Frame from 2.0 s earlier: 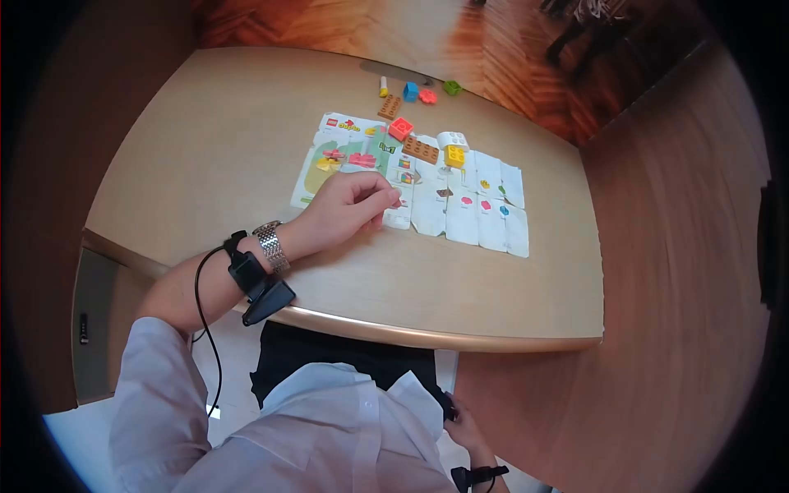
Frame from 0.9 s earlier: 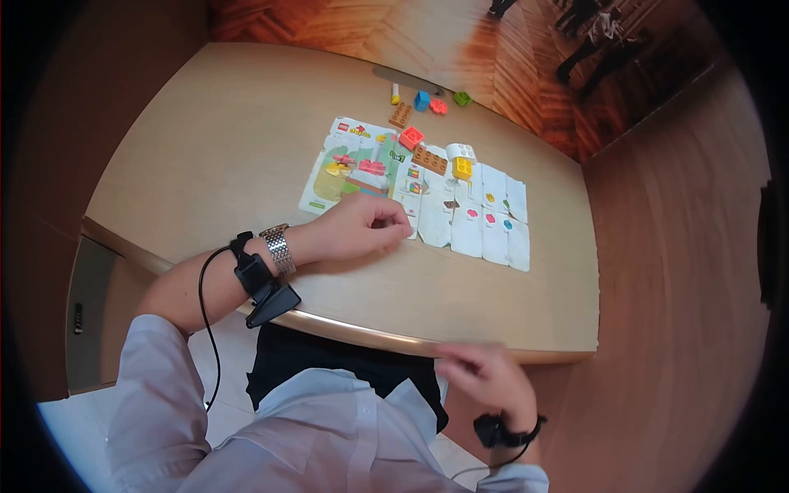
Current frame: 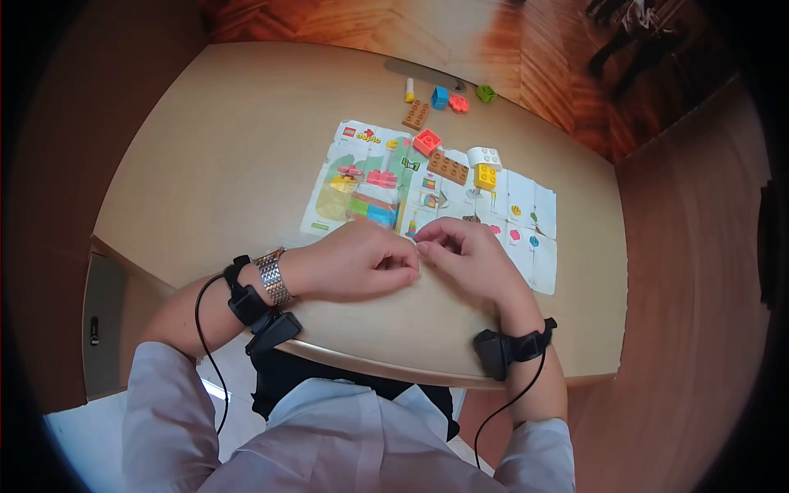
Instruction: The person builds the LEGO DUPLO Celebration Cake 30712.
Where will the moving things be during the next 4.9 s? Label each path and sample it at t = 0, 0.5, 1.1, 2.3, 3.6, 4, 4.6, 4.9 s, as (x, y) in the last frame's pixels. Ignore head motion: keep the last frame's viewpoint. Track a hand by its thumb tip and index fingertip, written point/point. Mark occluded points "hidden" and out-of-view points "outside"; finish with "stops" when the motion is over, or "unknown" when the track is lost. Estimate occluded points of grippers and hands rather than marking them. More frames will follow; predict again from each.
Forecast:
white rounded DUPLO brick: (483, 157) (483, 157) (483, 157) (410, 274) (409, 281) (407, 280) (396, 310) (396, 308)
left hand: (411, 274)/(402, 273) (407, 278)/(400, 276) (405, 262)/(402, 259) (397, 289)/(401, 252) (401, 294)/(401, 265) (401, 294)/(400, 265) (386, 324)/(382, 292) (390, 324)/(384, 289)
right hand: (423, 245)/(421, 240) (443, 220)/(443, 218) (481, 194)/(478, 185) (420, 297)/(420, 259) (411, 302)/(414, 266) (417, 290)/(421, 262) (444, 185)/(451, 166) (451, 184)/(456, 169)

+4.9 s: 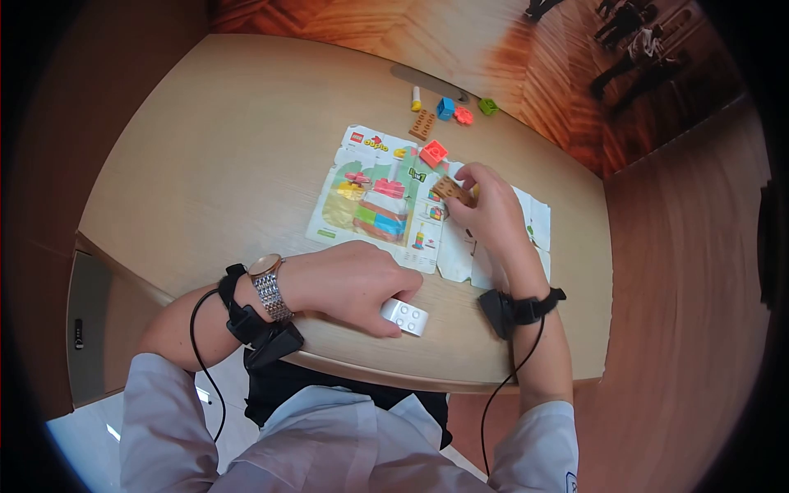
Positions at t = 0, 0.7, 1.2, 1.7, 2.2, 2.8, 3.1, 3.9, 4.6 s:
white rounded DUPLO brick: (404, 317) (404, 312) (403, 311) (395, 305) (399, 305) (400, 304) (399, 305) (397, 292) (383, 292)
brown 2x4 DUPLO plate: (451, 192) (461, 228) (464, 238) (447, 299) stops
brown 2x4 DUPLO plate: (422, 124) (422, 124) (422, 124) (422, 124) (422, 124) (415, 122) (420, 124) (465, 299) (468, 300)
left hand: (397, 333)/(390, 297) (394, 325)/(389, 292) (394, 326)/(391, 292) (385, 318)/(385, 285) (391, 316)/(386, 284) (388, 316)/(385, 284) (390, 318)/(384, 284) (391, 313)/(384, 275) (380, 314)/(381, 273)
right hand: (456, 194)/(461, 179) (454, 253)/(464, 208) (456, 258)/(468, 215) (444, 326)/(446, 273) (446, 280)/(452, 245) (410, 139)/(422, 124) (405, 136)/(420, 120) (465, 322)/(463, 279) (466, 324)/(465, 276)

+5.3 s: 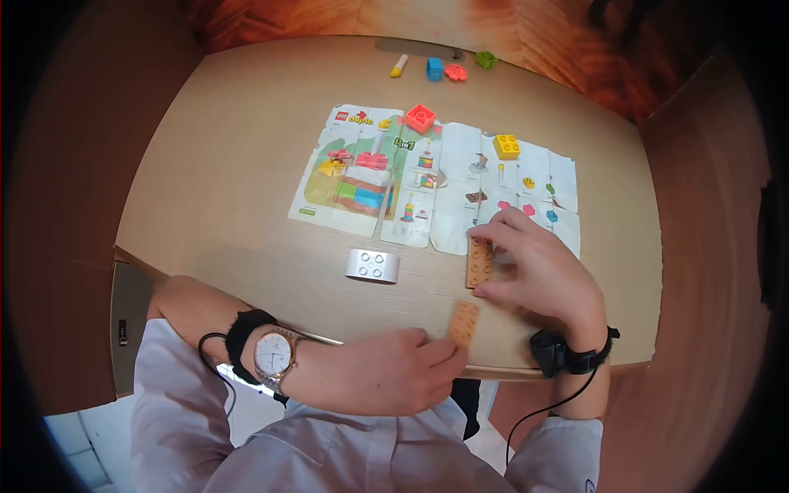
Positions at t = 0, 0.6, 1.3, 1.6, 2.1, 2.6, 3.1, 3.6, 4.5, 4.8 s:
brown 2x4 DUPLO plate: (462, 325) (468, 307) stops
brown 2x4 DUPLO plate: (480, 261) (487, 233) (496, 238) stops
toy candle with yellow flame: (399, 67) (399, 67) (399, 67) (398, 66) (411, 59) (419, 190) (379, 240) (387, 249) (381, 243) (398, 238)
left hand: (409, 380)/(422, 368) (415, 363)/(434, 351) (354, 274)/(355, 245) (356, 272)/(358, 244) (352, 281)/(359, 244) (356, 278)/(365, 241) stops
right hand: (483, 287)/(478, 235) (488, 258)/(493, 208) (445, 130)/(438, 106) (404, 67)/(384, 50) (388, 75)/(389, 56) (390, 204)/(389, 168) (356, 255)/(356, 234) (367, 261)/(369, 241) (377, 261)/(363, 232) (391, 248)/(386, 224)

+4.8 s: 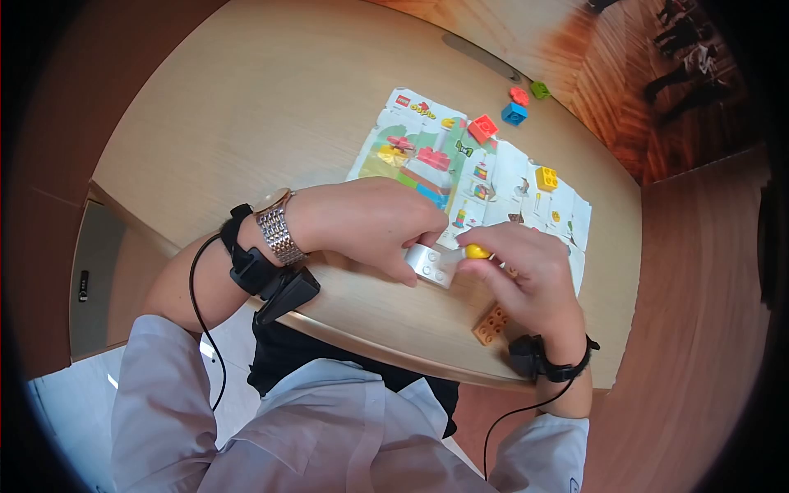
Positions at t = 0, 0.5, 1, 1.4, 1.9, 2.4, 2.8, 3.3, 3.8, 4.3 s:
white rounded DUPLO brick: (430, 265) (427, 261) (428, 261) (432, 264) (434, 263) (374, 244) stops
brown 2x4 DUPLO plate: (492, 323) (492, 323) (492, 323) (492, 323) (492, 323) (492, 323) (492, 323) (522, 304) (492, 349) (479, 320)
toy candle with yellow flame: (475, 251) (456, 267) (457, 262) (455, 262) (454, 258) (384, 237) stops
left hand: (409, 277)/(411, 241) (409, 278)/(411, 241) (409, 275)/(412, 241) (409, 278)/(411, 240) (415, 279)/(414, 240) (342, 270)/(339, 220) (434, 361)/(458, 352) (500, 341)/(523, 334) (491, 351)/(509, 341) (477, 336)/(482, 313)
right hand: (466, 259)/(467, 235) (447, 275)/(448, 255) (448, 270)/(450, 250) (502, 247)/(505, 217) (536, 222)/(535, 212) (531, 225)/(529, 216) (527, 226)/(527, 217) (529, 233)/(531, 223) (526, 237)/(528, 222) (526, 242)/(528, 221)

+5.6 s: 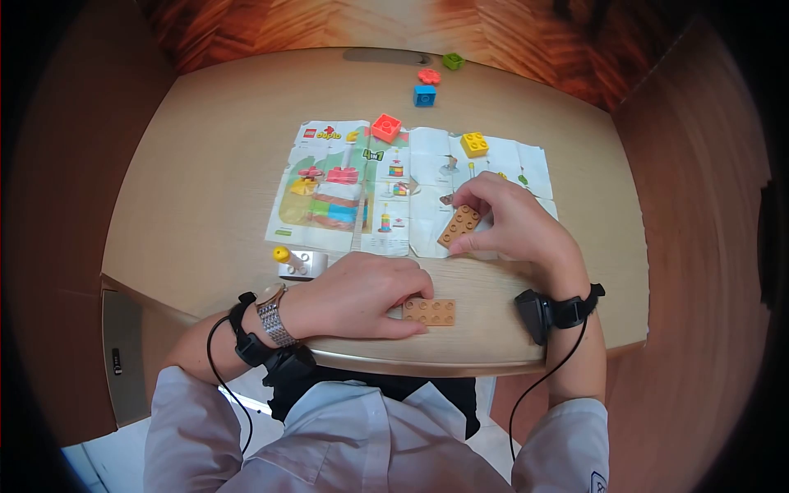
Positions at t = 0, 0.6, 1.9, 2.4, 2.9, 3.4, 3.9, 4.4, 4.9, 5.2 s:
brown 2x4 DUPLO plate: (429, 312) (431, 306) (439, 316) (440, 314) (439, 316) (440, 315) (442, 308) (437, 293) (422, 290) (419, 293)
lime green 2x2 DUPLO brick: (452, 60) (452, 60) (452, 60) (452, 60) (452, 60) (454, 66) (472, 128) (468, 212) (429, 285) (420, 287)
left hand: (422, 328)/(421, 298) (418, 322)/(426, 290) (418, 330)/(423, 300) (416, 333)/(419, 298) (412, 331)/(414, 298) (410, 326)/(406, 299) (414, 322)/(416, 294) (417, 314)/(421, 279) (413, 306)/(408, 274) (410, 305)/(406, 275)
right hand: (450, 244)/(460, 205) (456, 216)/(468, 206) (463, 198)/(469, 190) (438, 107)/(443, 80) (473, 92)/(477, 65) (466, 76)/(447, 50) (489, 108)/(460, 108) (466, 233)/(454, 192) (437, 302)/(431, 265) (432, 303)/(424, 273)

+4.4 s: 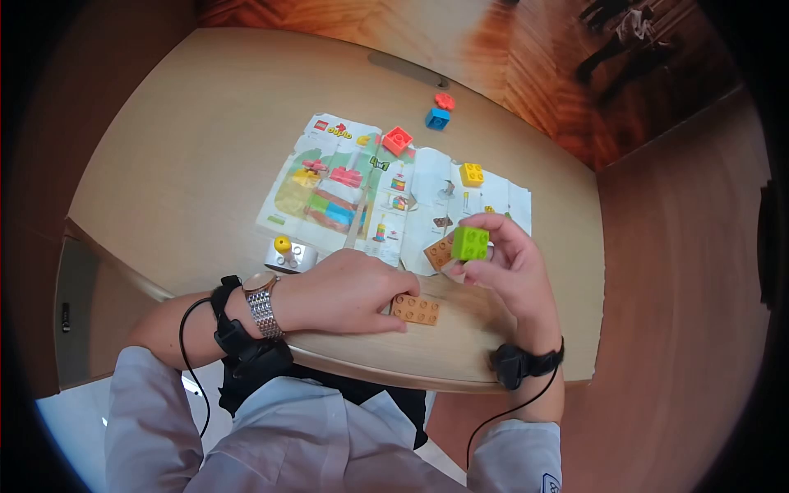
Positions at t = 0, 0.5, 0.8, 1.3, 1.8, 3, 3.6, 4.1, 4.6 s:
brown 2x4 DUPLO plate: (415, 309) (402, 302) (398, 305) (424, 315) (422, 314) hidden hidden hidden hidden
lime green 2x2 DUPLO brick: (470, 243) (422, 302) (409, 302) (412, 305) (408, 305) hidden (408, 300) stops
yellow 2x2 DUPLO brick: (471, 175) (471, 175) (471, 175) (471, 175) (473, 180) (436, 301) stops
right hand: (464, 261)/(458, 222) (425, 319)/(425, 284) (417, 318)/(415, 290) (441, 281)/(442, 254) (468, 191)/(469, 164) (435, 319)/(434, 287) (428, 318)/(430, 291) (426, 315)/(427, 289) (421, 316)/(426, 289)

